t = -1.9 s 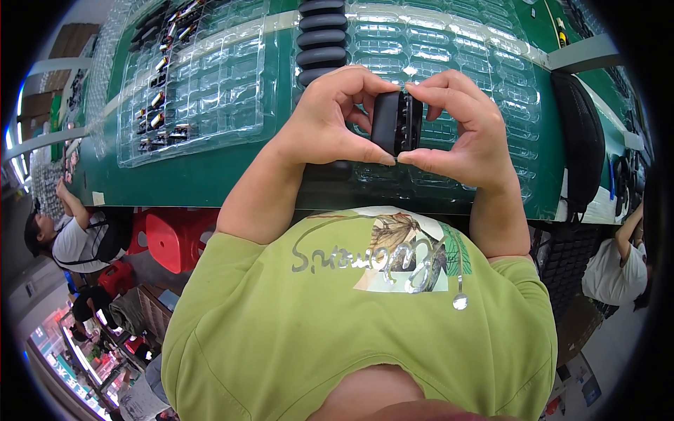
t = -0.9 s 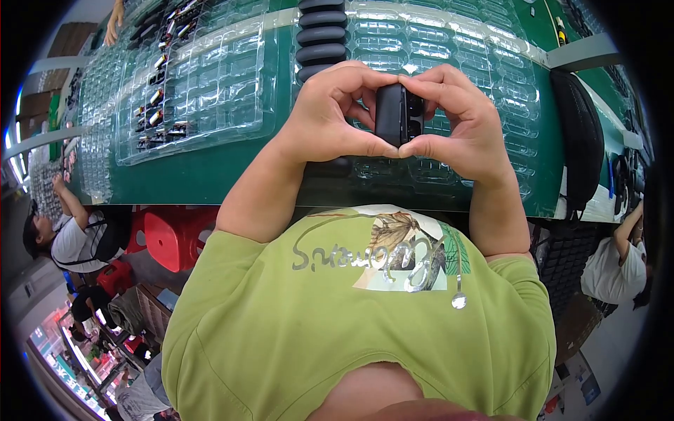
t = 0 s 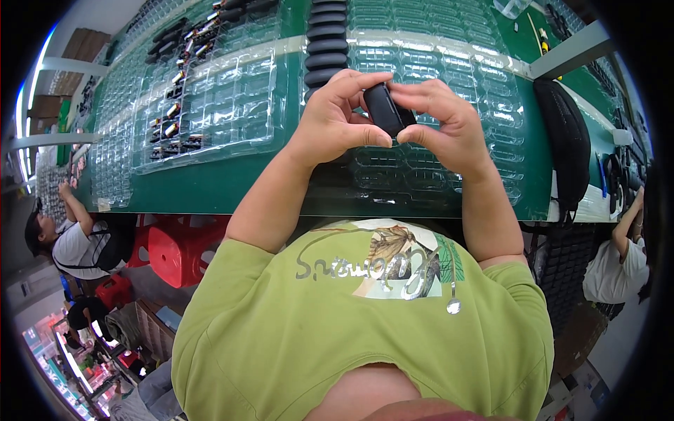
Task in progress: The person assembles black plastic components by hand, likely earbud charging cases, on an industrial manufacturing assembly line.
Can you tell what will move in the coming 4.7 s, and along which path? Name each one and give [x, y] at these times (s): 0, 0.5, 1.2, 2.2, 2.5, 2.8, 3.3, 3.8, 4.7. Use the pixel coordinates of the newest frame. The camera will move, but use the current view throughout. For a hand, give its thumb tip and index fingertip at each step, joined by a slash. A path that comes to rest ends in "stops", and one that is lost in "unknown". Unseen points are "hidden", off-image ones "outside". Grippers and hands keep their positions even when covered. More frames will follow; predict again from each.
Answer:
black earbud charging case: [388, 109] [416, 66] hidden hidden hidden hidden hidden [463, 80] [400, 172]
left hand: [396, 140]/[388, 79] [448, 74]/[418, 41] unknown
right hand: [398, 139]/[395, 96] [422, 100]/[447, 59] unknown

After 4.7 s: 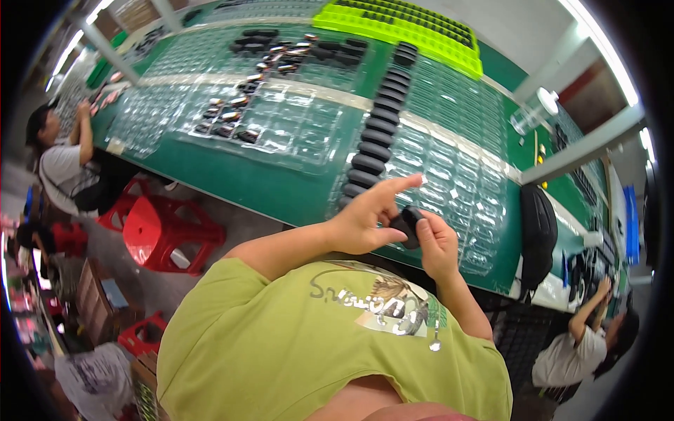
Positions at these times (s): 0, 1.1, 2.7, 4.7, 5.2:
black earbud charging case: [409, 225] [404, 245] [405, 245] [392, 223] [392, 223]
black case insert with battery and circuit board: hidden hidden hidden [223, 104] [261, 93]
left hand: [397, 239]/[418, 178] [394, 258]/[421, 199] [384, 260]/[390, 237] [221, 101]/[227, 96] [253, 100]/[257, 89]
right hand: [420, 220]/[408, 211] [409, 243]/[398, 244] [407, 255]/[411, 237] [89, 347]/[103, 276] [547, 350]/[541, 340]

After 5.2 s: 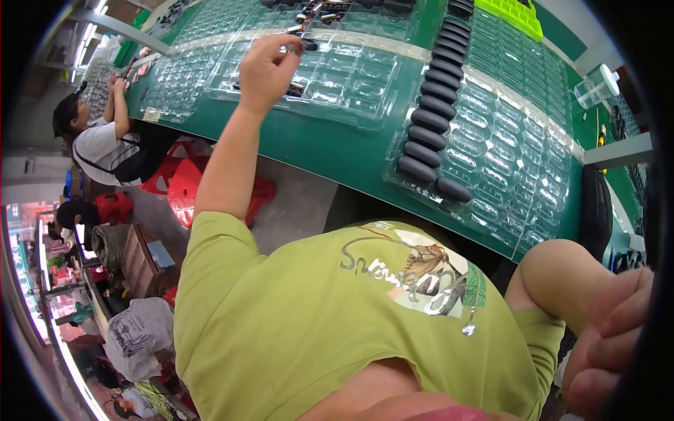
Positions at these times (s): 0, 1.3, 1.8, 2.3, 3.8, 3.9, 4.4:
black case insert with battery and circuit board: [299, 45] [450, 167] [454, 187] [480, 166] [502, 148] [492, 151] [487, 154]
left hand: [291, 53]/[294, 41] [451, 180]/[454, 142] [453, 173]/[465, 141] [484, 138]/[497, 133] [466, 169]/[476, 125] [467, 172]/[478, 129] [464, 177]/[484, 127]
right hand: [585, 366]/[584, 352] [470, 182]/[474, 155] [443, 217]/[461, 158] [467, 192]/[496, 128] [494, 170]/[516, 123] [483, 174]/[504, 129] [480, 181]/[498, 132]

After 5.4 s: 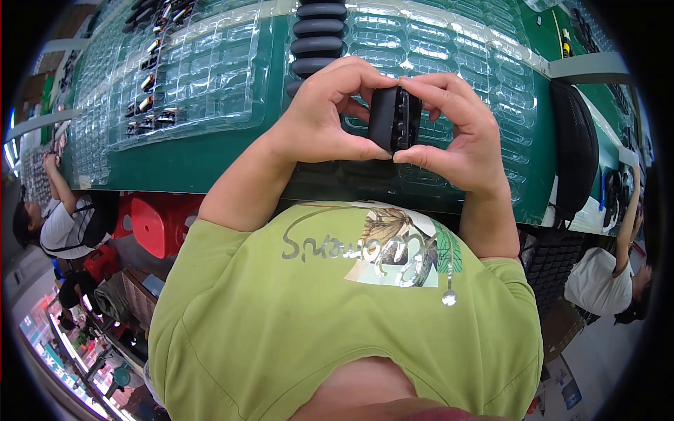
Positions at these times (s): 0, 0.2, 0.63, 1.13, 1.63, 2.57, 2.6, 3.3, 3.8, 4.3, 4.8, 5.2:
left hand: [383, 153]/[397, 84] [386, 154]/[398, 88] [385, 160]/[397, 93] [388, 156]/[398, 90] [384, 161]/[398, 94] [382, 161]/[394, 92] [382, 160]/[394, 92] [382, 162]/[396, 93] [382, 161]/[395, 95] [381, 159]/[397, 91] [386, 165]/[395, 98] [388, 160]/[400, 93]

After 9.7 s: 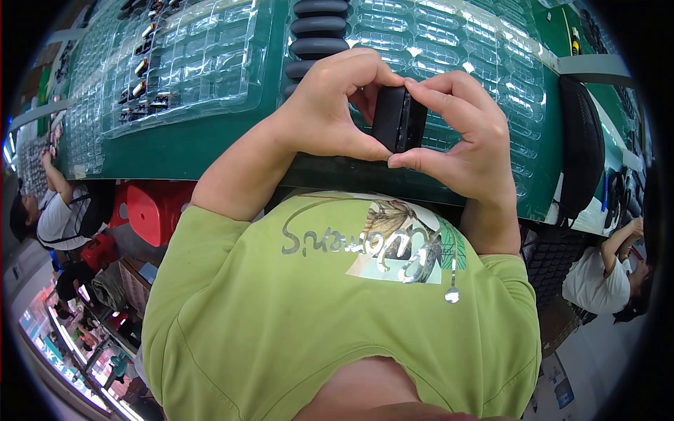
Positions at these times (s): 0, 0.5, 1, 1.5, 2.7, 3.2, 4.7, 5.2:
black case insert with battery and circuit board: [413, 122] [417, 119] [417, 110] [418, 111] [416, 117] [417, 118] [432, 143] [417, 211]
black charging case outer shell: [388, 118] [391, 114] [391, 110] [392, 111] [389, 114] [392, 116] [406, 138] [395, 203]
left hand: [389, 153]/[399, 85] [388, 151]/[406, 81] [389, 150]/[403, 75] [386, 153]/[402, 76] [387, 145]/[408, 80] [387, 148]/[409, 83] [400, 171]/[423, 104] [391, 232]/[408, 175]
right hand: [398, 158]/[414, 89] [399, 157]/[418, 82] [405, 152]/[427, 75] [405, 154]/[426, 78] [402, 151]/[420, 80] [400, 153]/[409, 84] [419, 169]/[436, 107] [406, 230]/[426, 188]

